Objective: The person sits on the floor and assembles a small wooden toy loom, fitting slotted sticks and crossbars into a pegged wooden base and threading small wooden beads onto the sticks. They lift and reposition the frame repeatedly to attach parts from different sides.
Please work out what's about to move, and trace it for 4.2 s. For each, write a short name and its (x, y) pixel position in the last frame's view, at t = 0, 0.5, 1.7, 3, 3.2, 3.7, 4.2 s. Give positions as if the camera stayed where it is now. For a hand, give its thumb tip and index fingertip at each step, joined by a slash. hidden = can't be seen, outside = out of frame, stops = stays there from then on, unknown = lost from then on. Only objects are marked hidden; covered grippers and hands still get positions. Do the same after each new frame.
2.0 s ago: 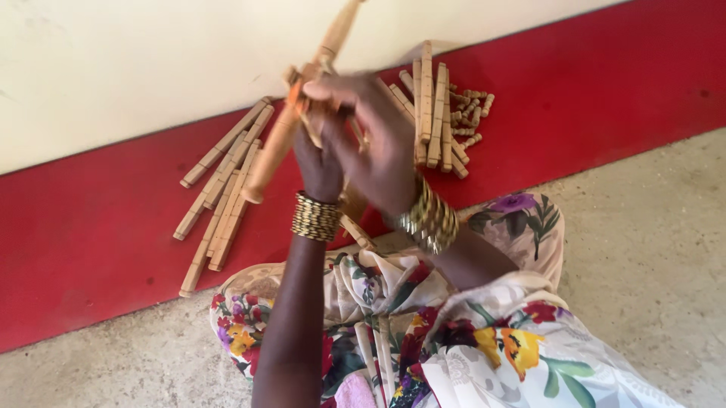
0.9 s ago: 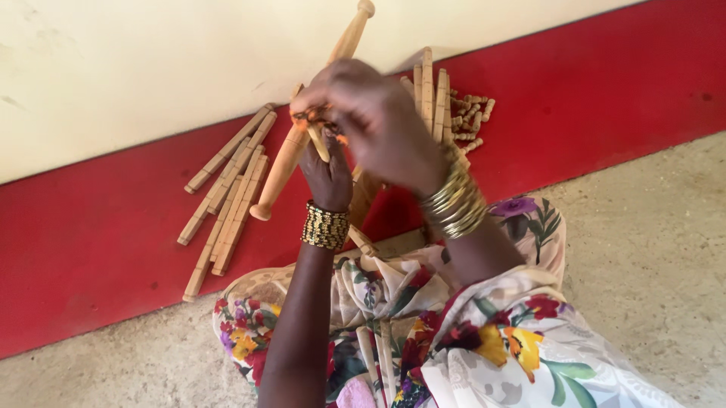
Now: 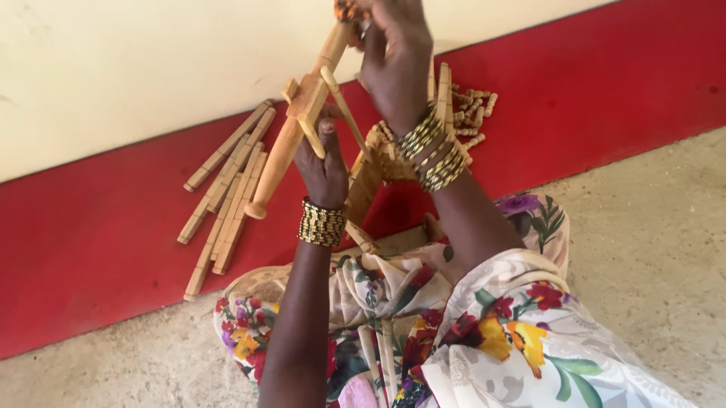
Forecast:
wooden toy frame with crossbar and pegged base: (340, 138) (330, 143) (325, 127) (320, 137) (319, 139) (325, 134) (312, 143)
small orange and black rag: (348, 16) (329, 30) (337, 150) (336, 168) (336, 162) (335, 145) (327, 178)
left hand: (325, 126)/(330, 113) (310, 123)/(321, 116) (297, 132)/(313, 111) (294, 126)/(305, 101) (288, 127)/(306, 106) (300, 122)/(311, 104) (273, 121)/(291, 103)
right hand: (366, 16)/outside (332, 40)/(323, 26) (334, 154)/(333, 142) (333, 169)/(323, 160) (322, 190)/(323, 166) (330, 155)/(330, 142) (327, 192)/(328, 188)

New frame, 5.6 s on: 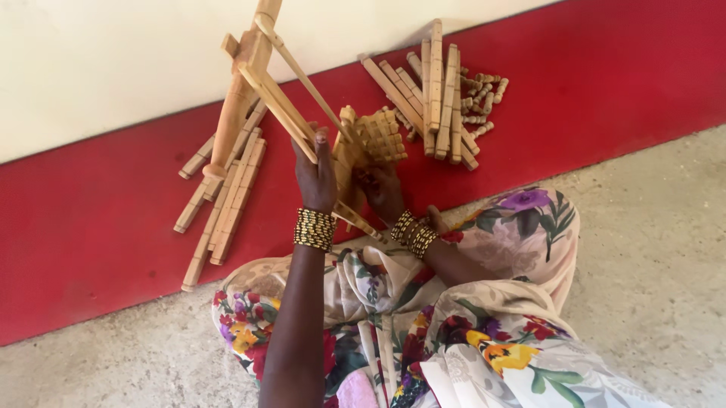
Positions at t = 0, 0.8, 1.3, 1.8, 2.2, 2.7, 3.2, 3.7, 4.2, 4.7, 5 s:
wooden toy frame with crossbar and pegged base: (312, 127) (312, 130) (302, 129) (313, 125) (311, 121) (330, 140) (350, 135) (321, 158) (327, 127) (312, 171) (317, 156)
small orange and black rag: (361, 177) (362, 200) (352, 191) (346, 148) (344, 158) (359, 128) (374, 87) (356, 131) (350, 120) (318, 137) (370, 169)
left hand: (319, 135)/(312, 124) (327, 143)/(315, 131) (319, 142)/(312, 134) (321, 140)/(310, 118) (307, 101)/(284, 100) (310, 103)/(295, 102) (339, 119)/(325, 112) (306, 140)/(281, 131) (326, 130)/(279, 110) (288, 154)/(269, 138) (280, 140)/(241, 117)
right hand: (358, 177)/(359, 162) (358, 199)/(354, 197) (346, 191)/(343, 185) (343, 161)/(341, 150) (357, 154)/(351, 147) (371, 143)/(372, 121) (357, 92)/(365, 71) (339, 135)/(343, 120) (338, 120)/(338, 108) (324, 149)/(315, 130) (343, 162)/(339, 145)

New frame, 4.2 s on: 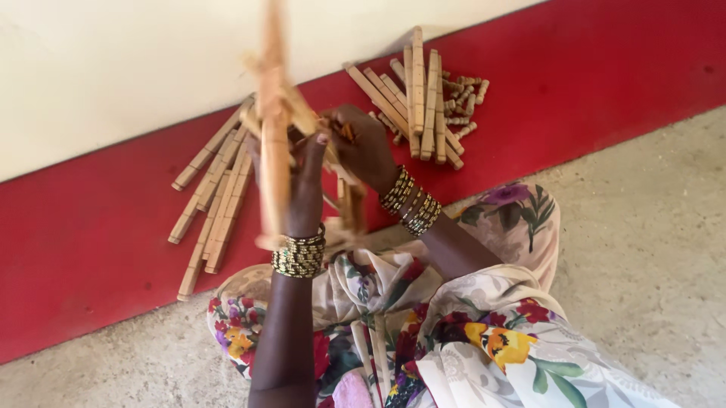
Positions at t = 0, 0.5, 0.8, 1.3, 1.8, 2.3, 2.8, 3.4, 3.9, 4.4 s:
wooden toy frame with crossbar and pegged base: (312, 134) (301, 178) (304, 162) (300, 162) (292, 139) (309, 157) (298, 142) (309, 153) (305, 156) (294, 164)
small orange and black rag: (336, 127) (303, 143) (357, 172) (343, 178) (299, 161) (297, 134) (294, 106) (345, 160) (339, 177) (356, 190)
left hand: (311, 137)/(265, 119) (277, 162)/(257, 147) (266, 148)/(228, 128) (250, 138)/(210, 123) (271, 141)/(266, 105) (276, 140)/(263, 102) (282, 136)/(276, 113) (268, 140)/(263, 107) (259, 138)/(254, 107) (247, 148)/(234, 121)
right hand: (324, 127)/(324, 116) (310, 155)/(300, 137) (331, 167)/(326, 151) (334, 176)/(329, 162) (309, 155)/(297, 140) (322, 203)/(323, 194) (322, 148)/(304, 120) (344, 153)/(337, 143) (331, 182)/(332, 168) (354, 187)/(351, 178)

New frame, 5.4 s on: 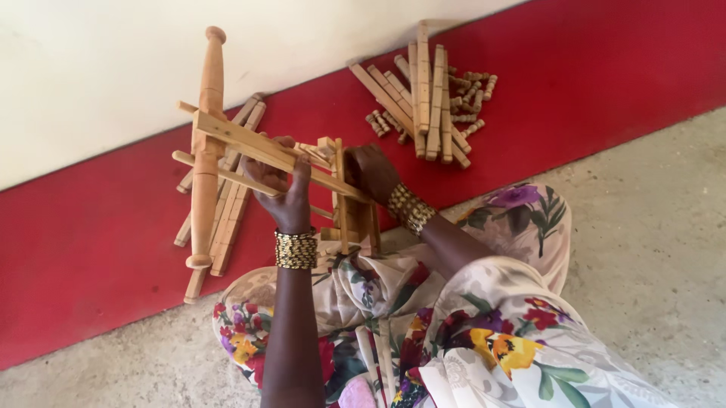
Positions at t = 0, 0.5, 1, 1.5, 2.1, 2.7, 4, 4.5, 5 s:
small orange and black rag: (369, 193) (373, 195) (363, 203) (363, 214) (359, 170) (362, 166) (360, 192) (379, 192) hidden
left hand: (301, 155)/(262, 139) (302, 154)/(261, 136) (298, 152)/(262, 137) (306, 151)/(265, 134) (304, 152)/(265, 137) (312, 158)/(269, 138) (305, 155)/(264, 137) (285, 155)/(255, 147) (302, 153)/(262, 139)
right hand: (352, 170)/(349, 154) (380, 190)/(378, 186) (365, 219)/(359, 210) (366, 219)/(361, 208) (356, 168)/(354, 164) (362, 168)/(359, 160) (350, 189)/(347, 181) (370, 184)/(366, 177) (366, 180)/(369, 180)

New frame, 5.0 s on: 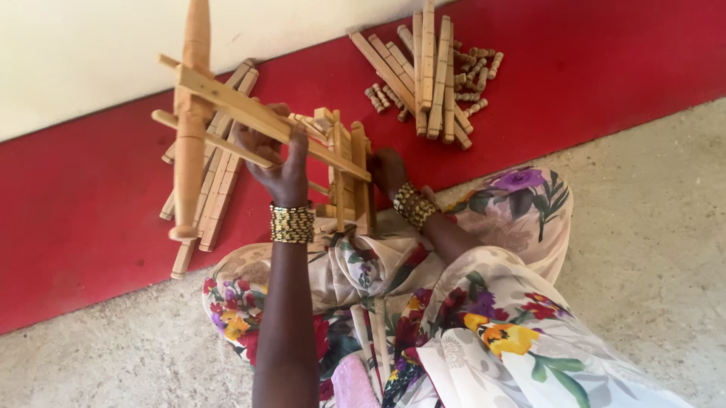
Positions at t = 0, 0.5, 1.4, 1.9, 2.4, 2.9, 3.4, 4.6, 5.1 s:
wooden toy frame with crossbar and pegged base: (289, 138) (286, 138) (286, 127) (294, 115) (302, 112) (314, 115) (325, 121) (286, 114) (306, 128)
small orange and black rag: hidden hidden (335, 148) (286, 73) (311, 119) (317, 121) (332, 84) (281, 98) (350, 164)
left hand: (298, 125)/(256, 107) (293, 124)/(249, 106) (303, 127)/(265, 105) (284, 160)/(280, 98) (289, 148)/(294, 100) (304, 146)/(314, 108) (307, 147)/(302, 106) (282, 148)/(286, 99) (279, 150)/(273, 98)
right hand: (362, 158)/(365, 157) (370, 191)/(365, 187) (337, 148)/(333, 139) (296, 108)/(293, 90) (325, 136)/(329, 110) (323, 116)/(326, 84) (333, 73)/(318, 57) (293, 111)/(287, 76) (349, 159)/(345, 137)

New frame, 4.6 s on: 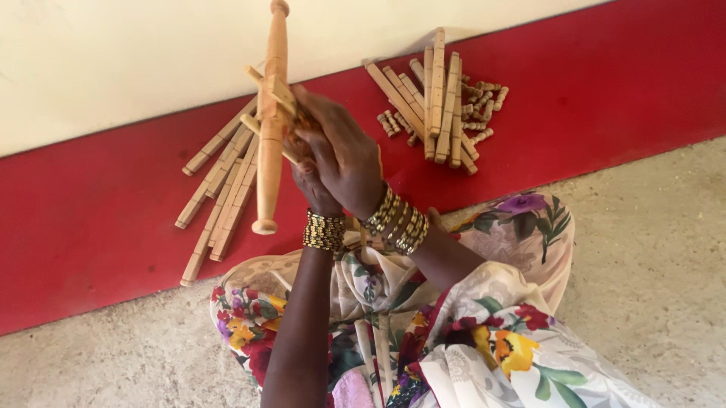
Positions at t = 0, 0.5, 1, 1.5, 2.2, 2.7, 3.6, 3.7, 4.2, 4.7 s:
wooden toy frame with crossbar and pegged base: (304, 134) (322, 147) (311, 146) (306, 151) (327, 159) (337, 158) (333, 151) (333, 142) (322, 175) (328, 192)
small orange and black rag: (302, 118) (360, 183) (336, 169) (357, 182) (376, 173) (401, 151) (365, 147) (372, 137) (384, 157) (391, 171)
left hand: (298, 165)/(304, 120) (296, 165)/(293, 119) (287, 167)/(289, 121) (284, 151)/(279, 123) (305, 152)/(319, 121) (313, 151)/(332, 122) (368, 154)/(293, 150) (361, 142)/(288, 129) (297, 164)/(277, 158) (288, 179)/(284, 205)
right hand: (312, 130)/(309, 98) (360, 179)/(358, 158) (336, 166)/(334, 140) (357, 181)/(353, 167) (383, 183)/(373, 170) (391, 150)/(387, 144) (365, 154)/(357, 140) (367, 140)/(361, 127) (321, 194)/(309, 182) (377, 171)/(376, 155)

